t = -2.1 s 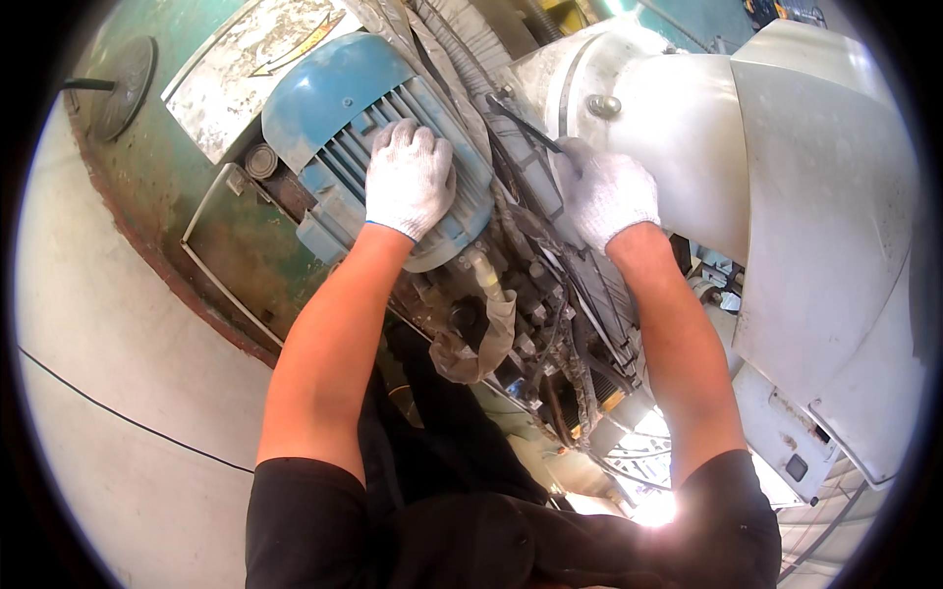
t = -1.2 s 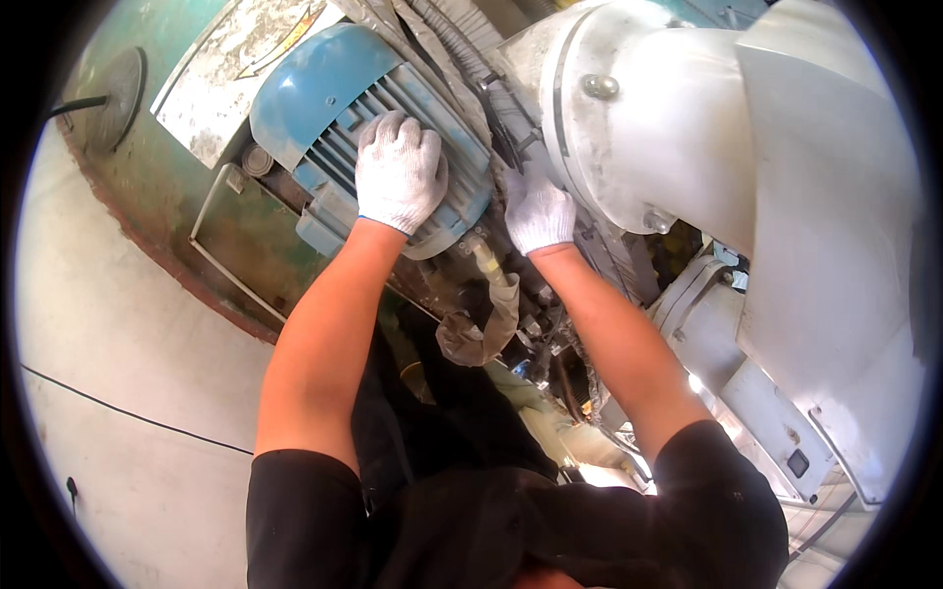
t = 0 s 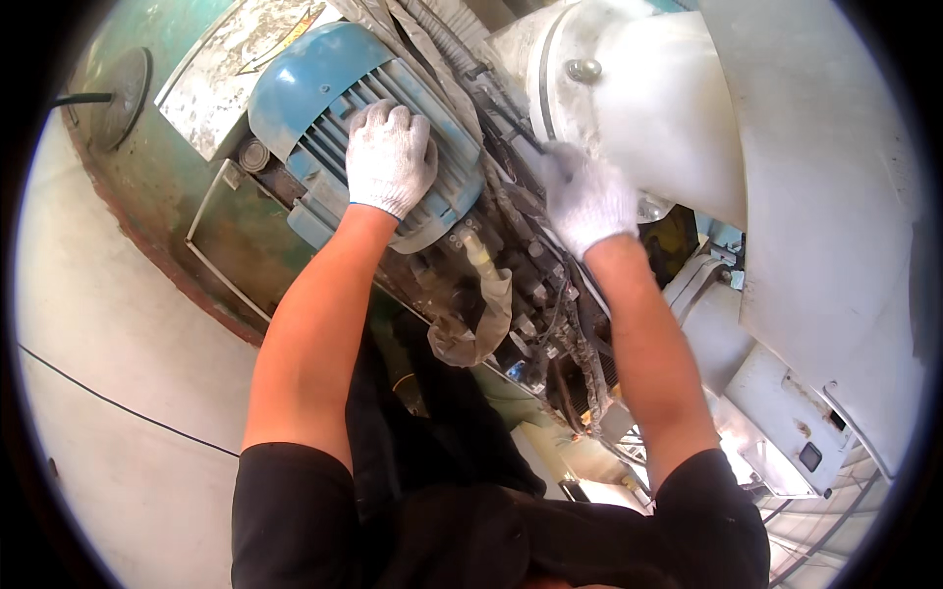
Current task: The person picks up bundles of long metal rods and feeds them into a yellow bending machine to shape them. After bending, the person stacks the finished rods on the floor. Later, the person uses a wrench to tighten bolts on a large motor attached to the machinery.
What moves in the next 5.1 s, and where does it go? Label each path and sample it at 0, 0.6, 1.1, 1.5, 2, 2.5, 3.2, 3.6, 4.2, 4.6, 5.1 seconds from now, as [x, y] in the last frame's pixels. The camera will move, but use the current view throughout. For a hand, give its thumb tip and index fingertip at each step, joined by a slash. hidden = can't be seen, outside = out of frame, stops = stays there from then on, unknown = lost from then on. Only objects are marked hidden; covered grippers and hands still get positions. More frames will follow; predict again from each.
open-end wrench with dark handle: [519, 125] [504, 83] [507, 97] [504, 101] [479, 121] [600, 240] [606, 249] [603, 246] [600, 273] [605, 246] [600, 243]
right hand: [549, 161]/[552, 159] [543, 98]/[554, 103] [544, 137]/[556, 140] [523, 129]/[542, 142] [477, 160]/[497, 172] [626, 283]/[622, 270] [630, 282]/[638, 281] [635, 273]/[633, 273] [621, 308]/[626, 314] [640, 276]/[637, 276] [632, 275]/[631, 276]

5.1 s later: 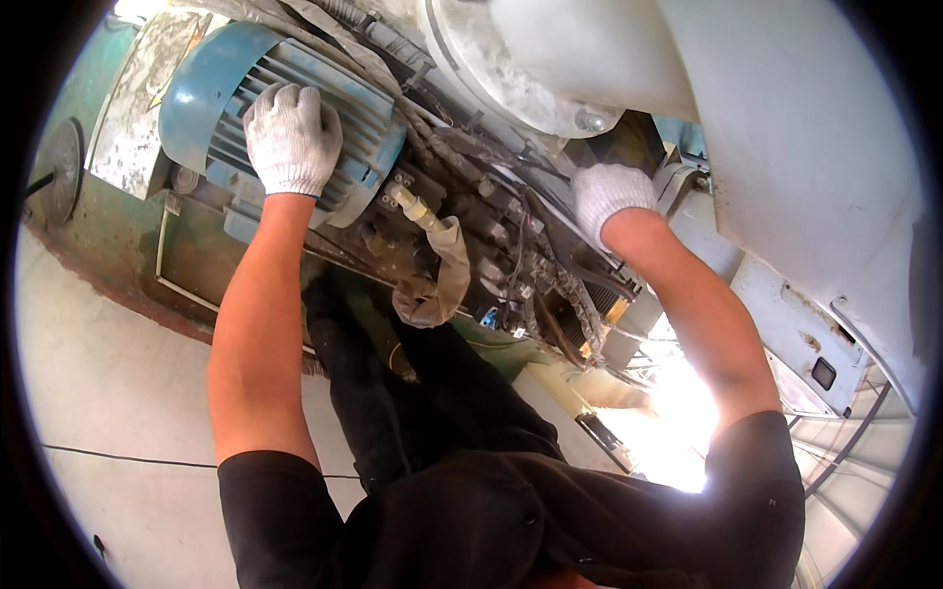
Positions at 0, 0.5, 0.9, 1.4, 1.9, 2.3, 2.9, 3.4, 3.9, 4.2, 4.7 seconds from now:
open-end wrench with dark handle: [548, 168] [554, 174] [554, 178] [559, 186] [544, 398] [494, 437] [552, 439] [583, 446] [646, 451] [636, 444] [642, 402]
left hand: [319, 102]/[311, 103] [323, 104]/[314, 104] [311, 107]/[306, 105] [318, 103]/[312, 100] [311, 139]/[293, 118] [387, 296]/[375, 282] [557, 362]/[551, 357] [606, 425]/[602, 420] [644, 385]/[649, 380] [638, 368]/[640, 365] [689, 378]/[691, 378]
right hand: [590, 195]/[591, 197] [595, 203]/[596, 205] [580, 200]/[593, 208] [578, 214]/[584, 218] [537, 421]/[532, 422] [488, 451]/[479, 452] [545, 450]/[532, 448] [577, 454]/[570, 454] [636, 462]/[631, 463] [632, 452]/[625, 455] [639, 411]/[632, 413]

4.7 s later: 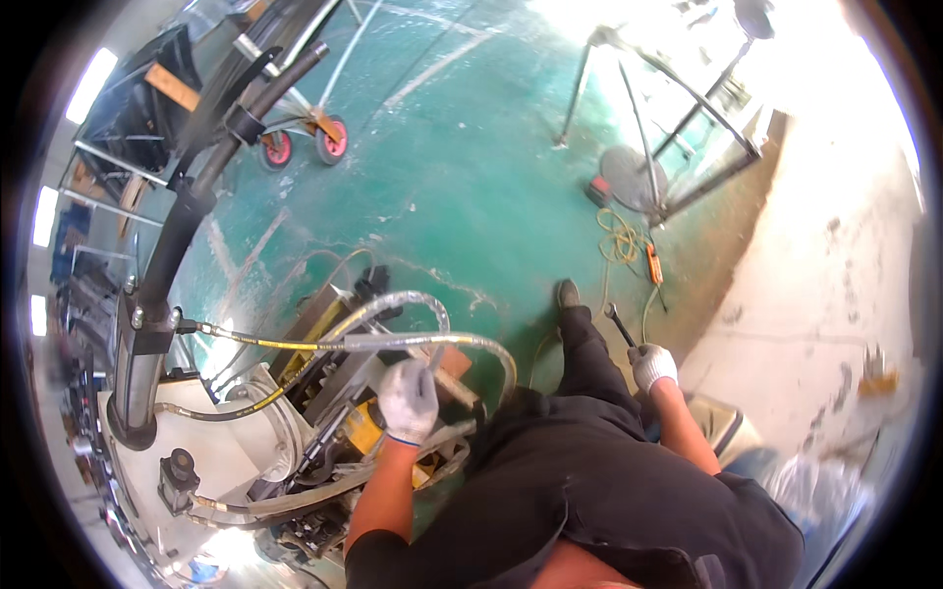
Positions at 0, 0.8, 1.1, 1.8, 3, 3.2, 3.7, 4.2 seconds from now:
open-end wrench with dark handle: [622, 328] [518, 127] [473, 96] [335, 100] [154, 248] [130, 292] [84, 431] hidden
left hand: [423, 372]/[426, 364] [236, 84]/[247, 103] [249, 86]/[261, 90] [320, 167]/[313, 203] [153, 238]/[158, 239] [133, 278]/[132, 282] [101, 422]/[98, 423] [109, 435]/[107, 434]
right hand: [632, 349]/[637, 358] [538, 133]/[548, 142] [489, 94]/[500, 101] [345, 88]/[353, 91] [165, 228]/[172, 226] [135, 271]/[138, 274] [81, 415]/[85, 425] [134, 501]/[143, 513]

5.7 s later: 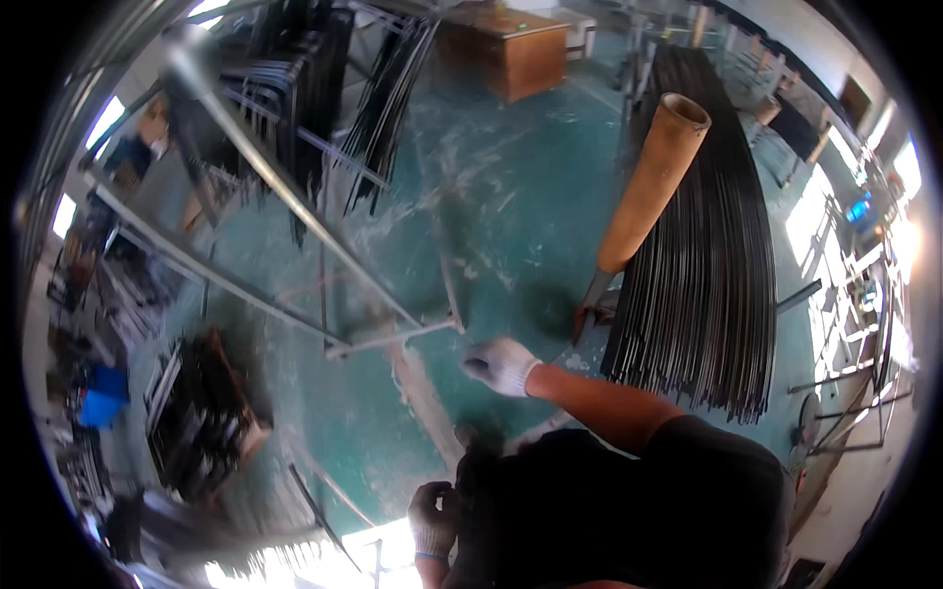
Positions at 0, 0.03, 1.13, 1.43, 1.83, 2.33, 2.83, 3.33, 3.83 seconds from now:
left hand: [448, 496]/[446, 491] [443, 479]/[440, 474] [524, 203]/[522, 208] [552, 181]/[551, 187] [542, 110]/[542, 115] [500, 99]/[498, 105] [488, 85]/[487, 90] [485, 58]/[483, 63] [512, 48]/[506, 51]
right hand: [471, 371]/[470, 370] [472, 361]/[471, 359] [575, 184]/[573, 186] [613, 199]/[610, 201] [596, 210]/[596, 218] [596, 126]/[599, 131] [528, 37]/[529, 39] [515, 44]/[514, 40] [498, 58]/[496, 61]

